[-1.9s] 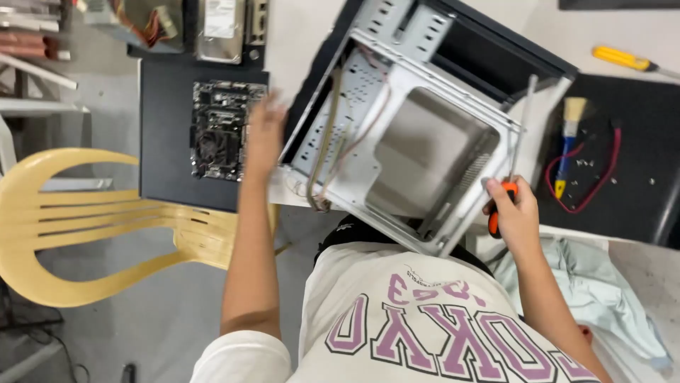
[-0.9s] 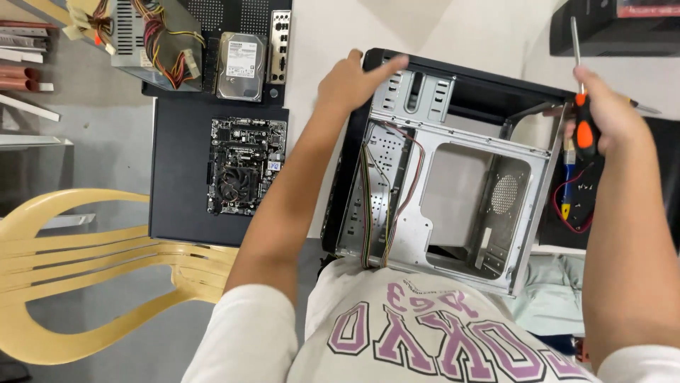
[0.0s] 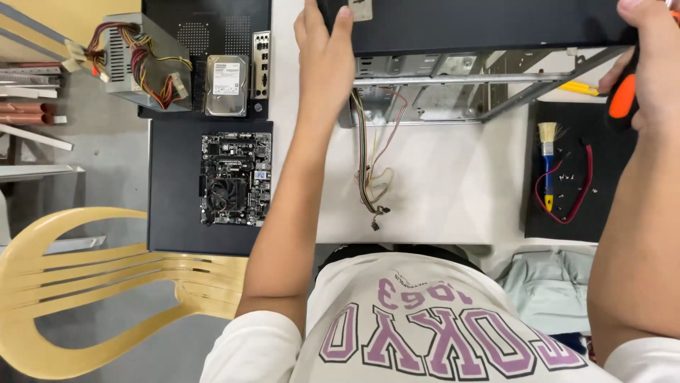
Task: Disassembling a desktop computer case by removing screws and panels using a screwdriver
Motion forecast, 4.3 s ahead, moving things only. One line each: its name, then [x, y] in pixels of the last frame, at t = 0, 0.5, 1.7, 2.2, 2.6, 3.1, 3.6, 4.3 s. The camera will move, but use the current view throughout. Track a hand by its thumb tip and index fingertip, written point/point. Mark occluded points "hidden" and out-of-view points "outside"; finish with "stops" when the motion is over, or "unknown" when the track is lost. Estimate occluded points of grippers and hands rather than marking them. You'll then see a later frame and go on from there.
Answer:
open black and silver computer case: [478, 48] [465, 50] [435, 154] [435, 158] [436, 157] [441, 154] [443, 144] [433, 132]
orange and black screwdriver: [632, 85] [621, 56] [525, 263] [482, 250] [432, 249] [430, 241] [424, 220] [430, 215]
left hand: [339, 11]/outside [341, 39]/[310, 13] [327, 187]/[342, 182] [332, 191]/[324, 177] [350, 190]/[327, 173] [355, 188]/[331, 171] [354, 167]/[333, 151] [418, 216]/[424, 210]
right hand: [623, 15]/[604, 55] [583, 33]/outside [505, 259]/[512, 243] [501, 272]/[506, 258] [446, 261]/[445, 248] [452, 251]/[446, 244] [440, 221]/[431, 221] [433, 227]/[438, 195]

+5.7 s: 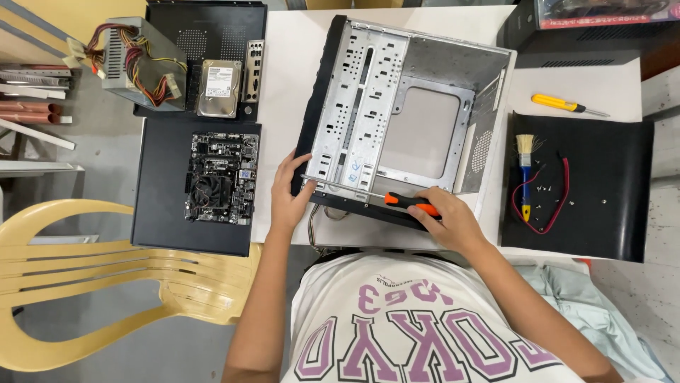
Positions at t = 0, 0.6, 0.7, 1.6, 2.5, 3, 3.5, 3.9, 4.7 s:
open black and silver computer case: [401, 126] [394, 128] [381, 130] [356, 135] stops
orange and black screwdriver: [377, 196] [372, 200] [364, 203] [341, 210] [340, 203] [340, 214] [341, 207] stops
left hand: [315, 180]/[309, 156] [301, 188]/[300, 162] [292, 191]/[291, 166] [263, 212]/[266, 182] [260, 211]/[266, 182] [259, 211]/[266, 184] [257, 213]/[268, 183] [265, 214]/[266, 185] [268, 214]/[265, 184]
right hand: [408, 208]/[414, 199] [403, 208]/[409, 203] [396, 210]/[401, 204] [376, 213]/[381, 209] [373, 204]/[375, 199] [371, 225]/[375, 209] [387, 200]/[380, 194] [384, 206]/[383, 204] [379, 201]/[379, 202]

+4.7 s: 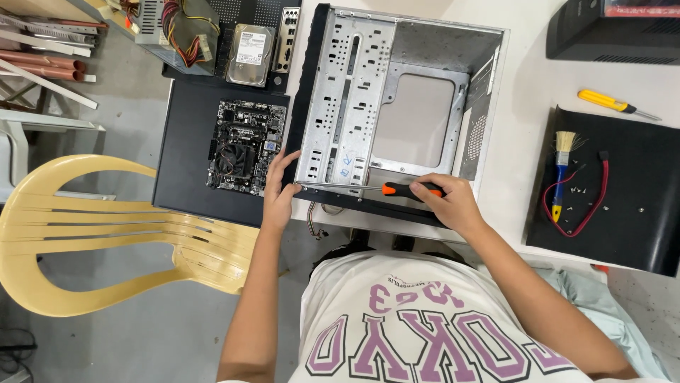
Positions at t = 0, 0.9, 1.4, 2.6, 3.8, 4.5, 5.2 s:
orange and black screwdriver: [372, 187] [401, 193] [399, 191] [391, 189] [390, 193] [372, 190] [370, 192]
left hand: [297, 187]/[297, 156] [400, 201]/[400, 184] [399, 195]/[400, 179] [403, 188]/[399, 179] [401, 194]/[390, 186] [300, 189]/[289, 173] [290, 188]/[281, 177]
right hand: [414, 185]/[412, 185] [422, 193]/[421, 189] [418, 202]/[428, 175] [419, 201]/[420, 181] [418, 201]/[418, 189] [415, 204]/[415, 197] [402, 202]/[408, 181]

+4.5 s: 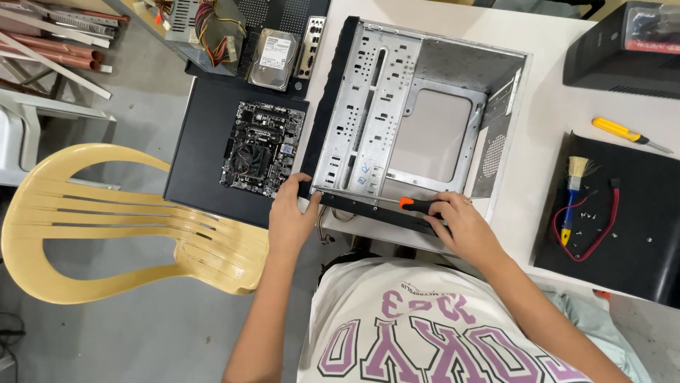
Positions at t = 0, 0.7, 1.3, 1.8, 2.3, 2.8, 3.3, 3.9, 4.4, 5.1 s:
orange and black screwdriver: [388, 200] [387, 202] [388, 203] [388, 205] [389, 202] [388, 205] [387, 207] [389, 205] [388, 204] [406, 201]
right hand: [430, 217]/[431, 210] [420, 214]/[425, 194] [430, 227]/[429, 206] [427, 227]/[420, 201] [426, 224]/[422, 205] [424, 227]/[419, 210] [422, 226]/[418, 210] [425, 220]/[419, 206] [430, 219]/[424, 203] [450, 222]/[444, 203]

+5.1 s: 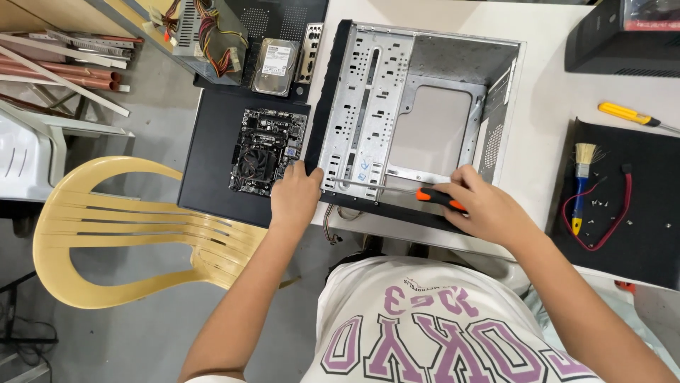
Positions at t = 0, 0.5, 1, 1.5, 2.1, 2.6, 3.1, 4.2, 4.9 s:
orange and black screwdriver: [404, 190] [429, 199] [425, 188] [425, 186] [426, 186] [427, 188] [426, 186] [427, 187] [494, 176]
left hand: [313, 185]/[314, 178] [318, 175]/[317, 177] [321, 187]/[321, 186] [320, 188]/[319, 182] [317, 187]/[317, 186] [318, 189]/[319, 184] [319, 187]/[318, 177] [326, 179]/[323, 179] [537, 190]/[534, 188]
right hand: [448, 209]/[441, 191] [461, 221]/[462, 203] [453, 216]/[456, 199] [454, 214]/[457, 197] [455, 213]/[457, 198] [454, 214]/[458, 197] [454, 214]/[458, 198] [456, 213]/[462, 200] [511, 216]/[539, 190]

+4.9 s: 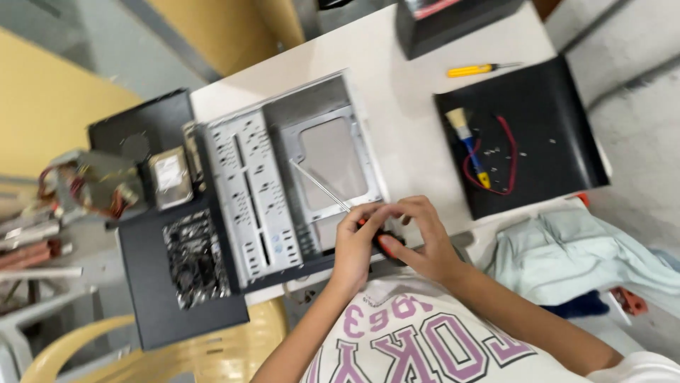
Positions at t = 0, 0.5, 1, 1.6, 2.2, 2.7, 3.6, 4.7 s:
open black and silver computer case: [292, 183] [292, 183] [292, 183] [292, 183] [317, 179] stops
orange and black screwdriver: [351, 212] [434, 193] [416, 199] [316, 192] [285, 191] [283, 187] [282, 185] [273, 178]
left hand: [389, 206]/[391, 202] [451, 192]/[462, 192] [427, 201]/[435, 194] [303, 210]/[267, 189] [219, 216]/[197, 204] [215, 214]/[194, 202] [212, 208]/[193, 201] [219, 208]/[196, 201]
right hand: [381, 238]/[388, 206] [477, 190]/[476, 181] [533, 155]/[522, 147] [350, 214]/[345, 195] [316, 189]/[304, 180] [312, 183]/[300, 174] [314, 182]/[301, 175] [306, 166]/[292, 167]

